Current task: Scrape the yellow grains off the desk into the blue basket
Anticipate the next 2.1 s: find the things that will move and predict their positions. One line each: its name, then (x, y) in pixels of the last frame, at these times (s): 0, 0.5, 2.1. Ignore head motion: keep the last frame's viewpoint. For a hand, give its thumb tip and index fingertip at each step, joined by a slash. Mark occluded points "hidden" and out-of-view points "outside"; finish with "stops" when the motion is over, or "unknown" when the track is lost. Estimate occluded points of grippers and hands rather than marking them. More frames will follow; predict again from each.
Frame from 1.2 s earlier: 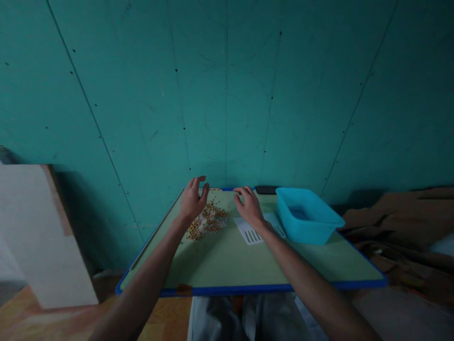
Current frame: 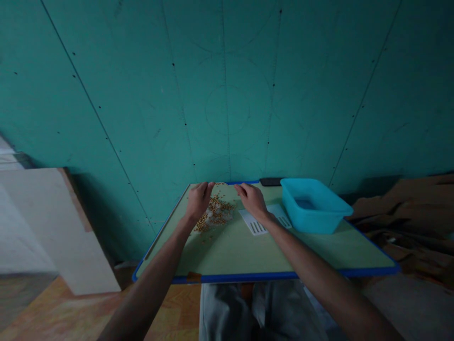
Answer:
right hand: (236, 187)/(237, 195) (235, 191)/(230, 190) (295, 217)/(315, 211)

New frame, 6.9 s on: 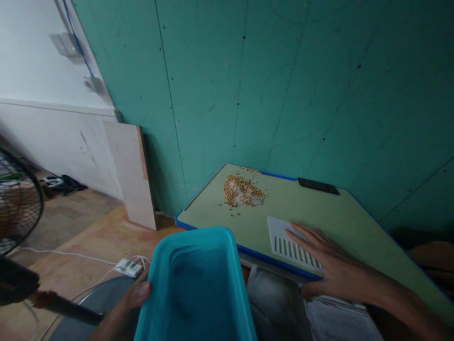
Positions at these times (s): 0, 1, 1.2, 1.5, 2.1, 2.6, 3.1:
blue plastic basket: (196, 289) (228, 283) (227, 285) (228, 279) (227, 282) (223, 284) (218, 280)
white slotted scraper: (291, 245) (254, 177) (282, 165) (281, 178) (244, 195) (245, 197) (241, 201)
pile of yellow and white grains: (243, 192) (243, 192) (243, 192) (243, 192) (243, 192) (230, 194) (230, 191)
left hand: (150, 276)/(169, 254) (196, 261)/(211, 247) (196, 261)/(209, 243) (198, 257)/(208, 241) (198, 257)/(206, 240) (195, 257)/(202, 238) (193, 256)/(200, 237)
right hand: (301, 290)/(287, 232) (256, 174)/(257, 170) (287, 165)/(288, 162) (290, 171)/(290, 164) (253, 183)/(250, 177) (252, 186)/(249, 181) (247, 188)/(244, 183)

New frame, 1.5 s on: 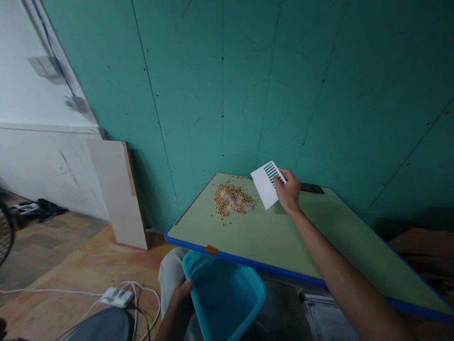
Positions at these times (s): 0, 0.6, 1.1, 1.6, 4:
blue plastic basket: (223, 294) (224, 297) (219, 299) (213, 296) hidden
white slotted scraper: (268, 184) (235, 204) (235, 206) (232, 210) (218, 230)
pile of yellow and white grains: (233, 200) (233, 200) (221, 203) (220, 200) (234, 195)
left hand: (190, 274)/(201, 255) (191, 273)/(199, 254) (187, 275)/(195, 252) (185, 273)/(192, 252) unknown
right hand: (275, 176)/(275, 169) (241, 191)/(238, 185) (242, 193)/(238, 189) (237, 196)/(233, 192) (221, 213)/(215, 208)

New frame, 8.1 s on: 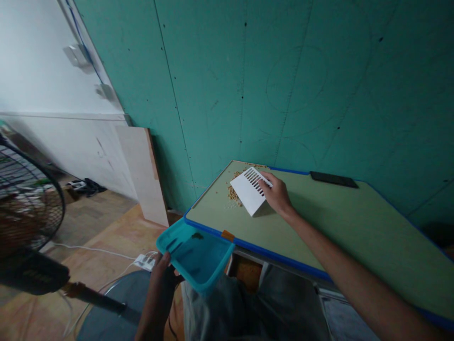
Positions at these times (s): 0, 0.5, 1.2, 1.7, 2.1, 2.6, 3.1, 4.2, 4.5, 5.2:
white slotted scraper: (250, 190) (249, 190) (242, 196) (238, 199) (236, 201) (233, 203) (231, 205) (225, 209) (217, 219) (241, 194)
pile of yellow and white grains: (235, 192) (233, 192) (226, 198) (241, 179) (244, 179) (246, 180) (248, 181) (248, 184) (247, 180) (247, 180)
right hand: (260, 180)/(257, 173) (258, 180)/(255, 175) (251, 185)/(247, 179) (247, 188)/(244, 181) (245, 189)/(241, 182) (243, 191)/(239, 184) (239, 193)/(236, 184) (234, 195)/(230, 188) (224, 204)/(219, 196) (251, 183)/(248, 178)

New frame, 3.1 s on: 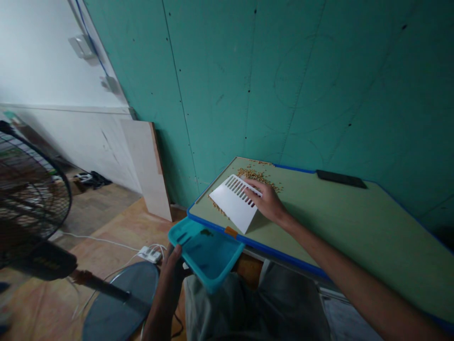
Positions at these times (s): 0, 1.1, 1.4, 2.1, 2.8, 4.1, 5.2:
white slotted scraper: (236, 202) (229, 205) (221, 214) (245, 191) (243, 192) (230, 205) (238, 183)
right hand: (244, 190)/(240, 181) (239, 191)/(234, 184) (228, 201)/(223, 192) (256, 179)/(253, 174) (252, 182)/(249, 175) (239, 192)/(235, 186) (247, 172)/(244, 169)

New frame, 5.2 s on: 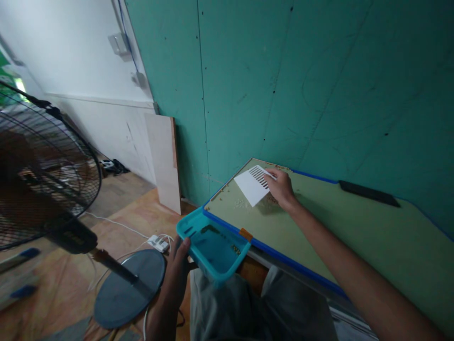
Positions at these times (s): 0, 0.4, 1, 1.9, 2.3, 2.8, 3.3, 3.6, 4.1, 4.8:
white slotted scraper: (254, 185) (250, 190) (246, 195) (234, 208) (246, 189) (298, 176) (310, 179) (313, 182) (291, 181) (281, 176)
right hand: (265, 175)/(262, 171) (261, 180)/(256, 176) (257, 183)/(252, 178) (244, 193)/(239, 189) (258, 176)/(254, 170) (311, 166)/(310, 160) (327, 173)/(326, 168) (328, 176)/(328, 171) (305, 173)/(302, 168) (288, 166)/(284, 159)

